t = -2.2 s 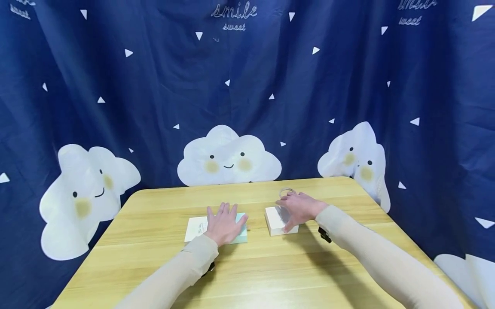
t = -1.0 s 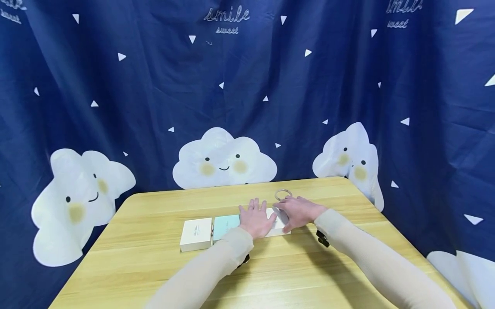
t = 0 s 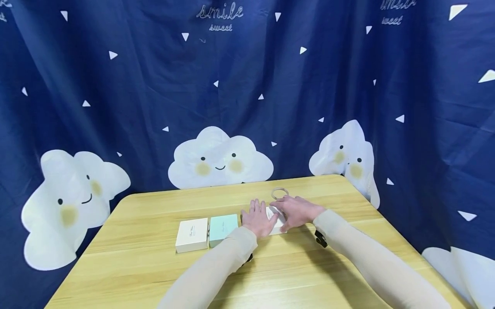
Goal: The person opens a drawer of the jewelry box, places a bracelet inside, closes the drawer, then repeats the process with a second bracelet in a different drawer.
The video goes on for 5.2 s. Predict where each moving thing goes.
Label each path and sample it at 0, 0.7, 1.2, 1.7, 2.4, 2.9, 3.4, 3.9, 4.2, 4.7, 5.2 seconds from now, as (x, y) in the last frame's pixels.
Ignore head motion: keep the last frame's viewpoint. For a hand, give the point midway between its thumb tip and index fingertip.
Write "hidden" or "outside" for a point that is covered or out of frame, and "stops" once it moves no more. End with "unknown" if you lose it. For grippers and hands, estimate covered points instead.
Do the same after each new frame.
right hand: (274, 218) (284, 216) (284, 219) (286, 219) (288, 220) (291, 219) (297, 217) (302, 216) (304, 216) (303, 214) (291, 199)

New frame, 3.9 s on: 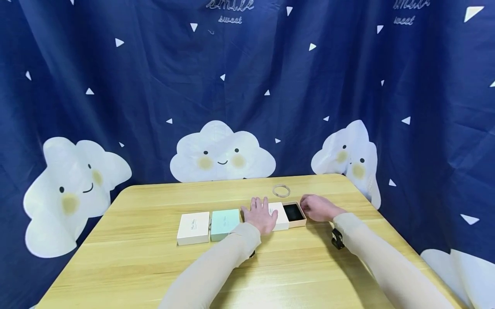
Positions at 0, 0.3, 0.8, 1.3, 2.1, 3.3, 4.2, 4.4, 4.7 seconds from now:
right hand: (305, 214) (307, 214) (306, 211) (294, 196) (283, 192) (278, 192) (278, 192) (280, 192) (283, 191)

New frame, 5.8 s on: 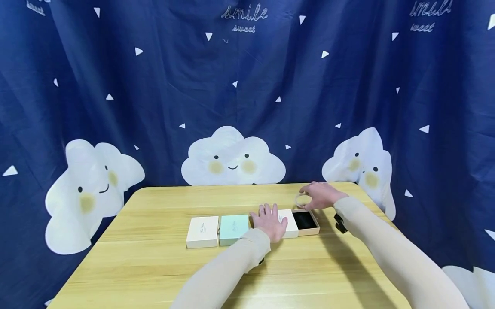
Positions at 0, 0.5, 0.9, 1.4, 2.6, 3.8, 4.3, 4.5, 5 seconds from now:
silver bangle bracelet: (304, 201) (306, 206) (305, 212) (304, 216) (302, 217) stops
right hand: (302, 202) (304, 207) (304, 212) (303, 217) (300, 220) (310, 220) stops

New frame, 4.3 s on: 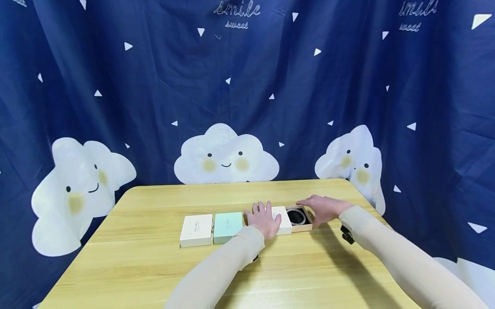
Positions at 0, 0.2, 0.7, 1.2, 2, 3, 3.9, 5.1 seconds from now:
right hand: (304, 217) (304, 217) (303, 217) (298, 217) (292, 217) (285, 217) (285, 219) (286, 214)

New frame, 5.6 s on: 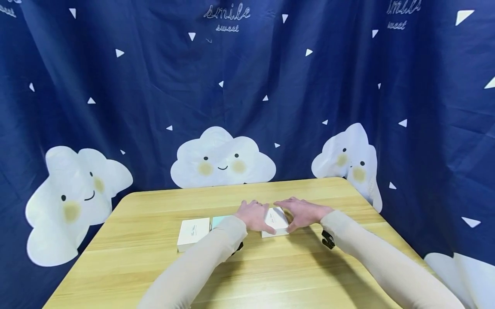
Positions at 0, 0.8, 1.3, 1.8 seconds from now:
pale pink jewelry box with sliding drawer: (275, 221) (271, 222) (264, 224) (259, 227)
left hand: (271, 220) (265, 221) (257, 223) (253, 225)
right hand: (279, 218) (275, 220) (268, 222) (264, 224)

